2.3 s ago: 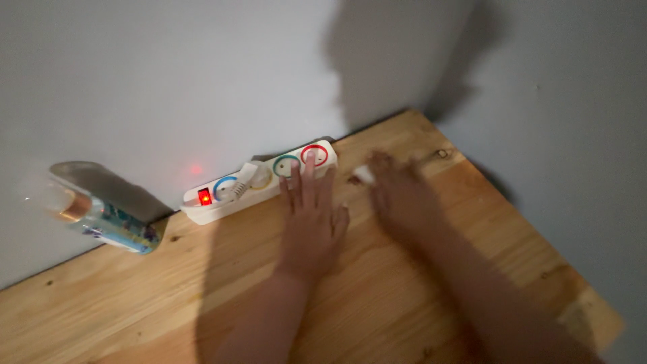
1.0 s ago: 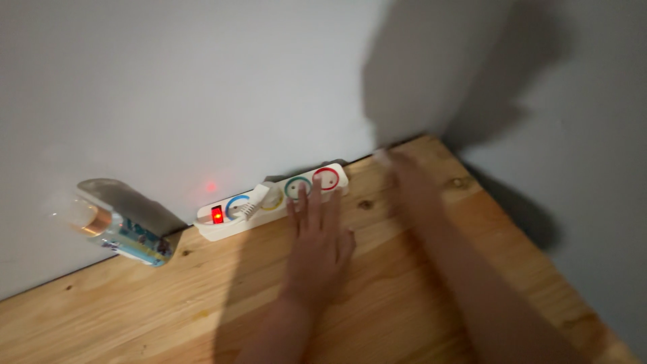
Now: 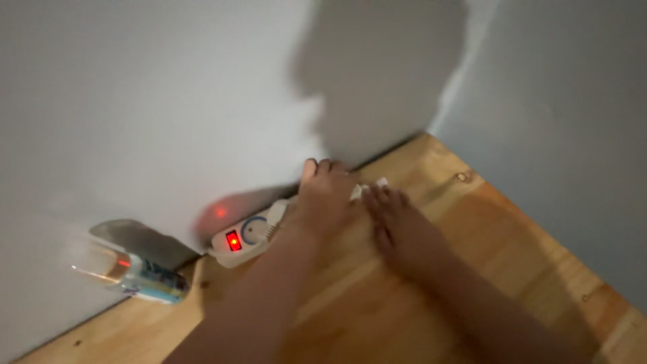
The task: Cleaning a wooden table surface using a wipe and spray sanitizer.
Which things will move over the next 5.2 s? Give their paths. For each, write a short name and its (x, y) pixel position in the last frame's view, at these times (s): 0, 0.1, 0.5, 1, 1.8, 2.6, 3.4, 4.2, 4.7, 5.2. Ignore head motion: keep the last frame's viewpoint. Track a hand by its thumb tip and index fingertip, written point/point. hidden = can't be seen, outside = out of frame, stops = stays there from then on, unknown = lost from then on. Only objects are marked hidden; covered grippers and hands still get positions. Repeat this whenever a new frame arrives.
white folded wipe: (376, 187) (389, 176) (361, 182) (375, 177) (389, 202) (452, 144) (400, 203) (463, 200) (487, 219) (500, 235)
white power strip with colored sockets: (283, 219) (282, 216) (276, 216) (274, 212) (292, 218) (309, 214) (301, 219) stops
left hand: (357, 201)/(350, 185) (358, 196)/(358, 171) (348, 189)/(345, 171) (346, 184)/(341, 167) (365, 199)/(362, 178) (377, 197)/(381, 182) (373, 244)/(368, 214) (360, 296)/(352, 259) (357, 296)/(346, 266) (353, 296)/(343, 268)
right hand: (384, 220)/(374, 190) (382, 214)/(372, 183) (378, 196)/(381, 166) (356, 212)/(356, 184) (391, 243)/(381, 205) (444, 182)/(438, 156) (408, 237)/(393, 207) (452, 224)/(450, 208) (476, 249)/(481, 221) (483, 262)/(486, 231)

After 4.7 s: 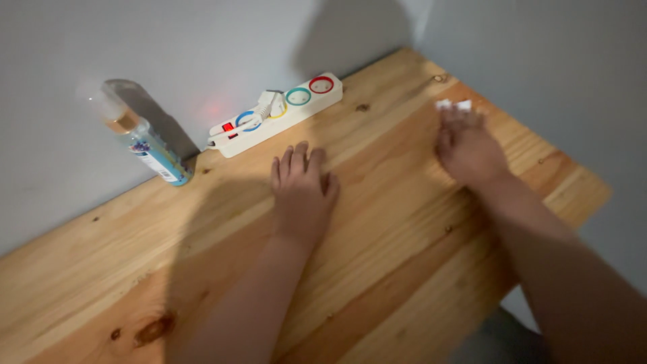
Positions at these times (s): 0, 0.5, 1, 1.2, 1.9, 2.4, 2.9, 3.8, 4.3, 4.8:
white folded wipe: (454, 106) (464, 115) (467, 121) (455, 128) (424, 154) (419, 152) (459, 154) (517, 149) stops
left hand: (332, 176)/(320, 151) (329, 178)/(318, 154) (333, 180)/(321, 150) (329, 178)/(318, 149) (328, 178)/(318, 149) (329, 173)/(322, 150) (371, 198)/(365, 170) stops
right hand: (446, 137)/(449, 109) (450, 142)/(452, 115) (467, 153)/(459, 130) (454, 161)/(453, 132) (429, 192)/(417, 160) (432, 188)/(423, 157) (461, 193)/(457, 159) (512, 175)/(512, 147) (524, 185)/(519, 152) (513, 193)/(502, 154)

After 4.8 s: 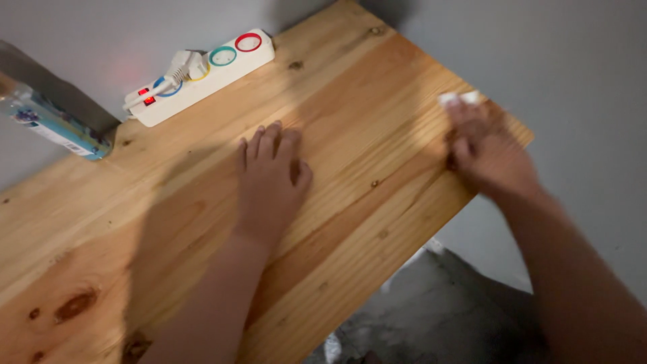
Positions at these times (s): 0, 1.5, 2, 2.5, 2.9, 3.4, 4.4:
white folded wipe: (459, 100) (399, 133) (386, 43) (369, 10) (395, 30) (348, 58) (296, 100)
left hand: (303, 163)/(294, 130) (304, 169)/(293, 137) (297, 145)/(287, 115) (299, 119)/(287, 91) (300, 123)/(286, 96) (297, 118)/(283, 90) (244, 178)/(236, 156)
right hand: (450, 146)/(441, 106) (411, 176)/(398, 140) (394, 77)/(388, 51) (371, 37)/(365, 16) (390, 58)/(382, 31) (363, 86)/(348, 65) (321, 133)/(308, 106)

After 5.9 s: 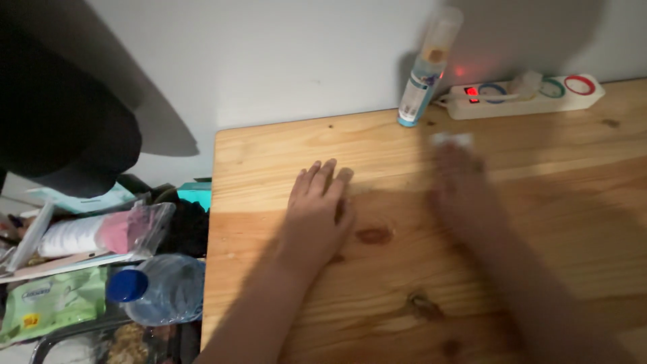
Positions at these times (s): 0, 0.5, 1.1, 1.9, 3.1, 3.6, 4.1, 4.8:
white folded wipe: (452, 142) (371, 145) (308, 138) (316, 118) (270, 124) (325, 117) (352, 131) (285, 215)
left hand: (347, 197)/(346, 171) (316, 200)/(315, 169) (265, 179)/(262, 147) (246, 169)/(237, 143) (240, 169)/(225, 138) (249, 168)/(241, 141) (251, 167)/(244, 143) (254, 203)/(246, 176)
right hand: (436, 187)/(442, 149) (365, 187)/(364, 156) (315, 174)/(311, 139) (313, 157)/(310, 132) (271, 159)/(265, 131) (329, 148)/(323, 119) (351, 167)/(346, 136) (289, 269)/(275, 233)

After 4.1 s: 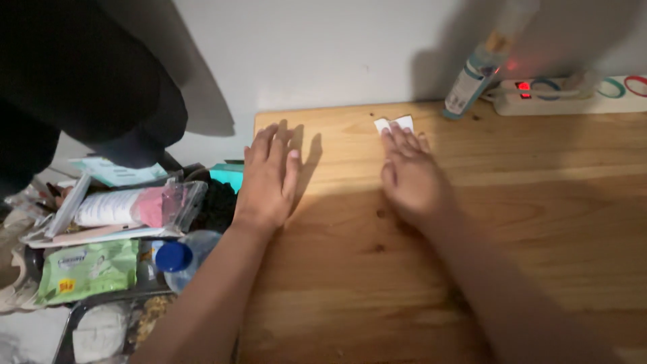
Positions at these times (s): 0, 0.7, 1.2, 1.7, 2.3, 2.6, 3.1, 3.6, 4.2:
white folded wipe: (394, 125) (324, 204) (329, 203) (342, 202) (306, 229) (393, 197) (405, 204) (367, 225) (339, 239)
left hand: (294, 154)/(287, 130) (296, 189)/(287, 162) (295, 199)/(287, 173) (289, 218)/(285, 190) (279, 236)/(280, 204) (282, 241)/(282, 216) (283, 253)/(284, 220) (280, 255)/(281, 224) (283, 262)/(279, 229)
right hand: (391, 161)/(387, 131) (324, 258)/(313, 222) (340, 250)/(331, 216) (338, 248)/(338, 210) (305, 289)/(306, 264) (388, 239)/(384, 205) (396, 244)/(394, 210) (369, 273)/(366, 230) (343, 289)/(338, 248)

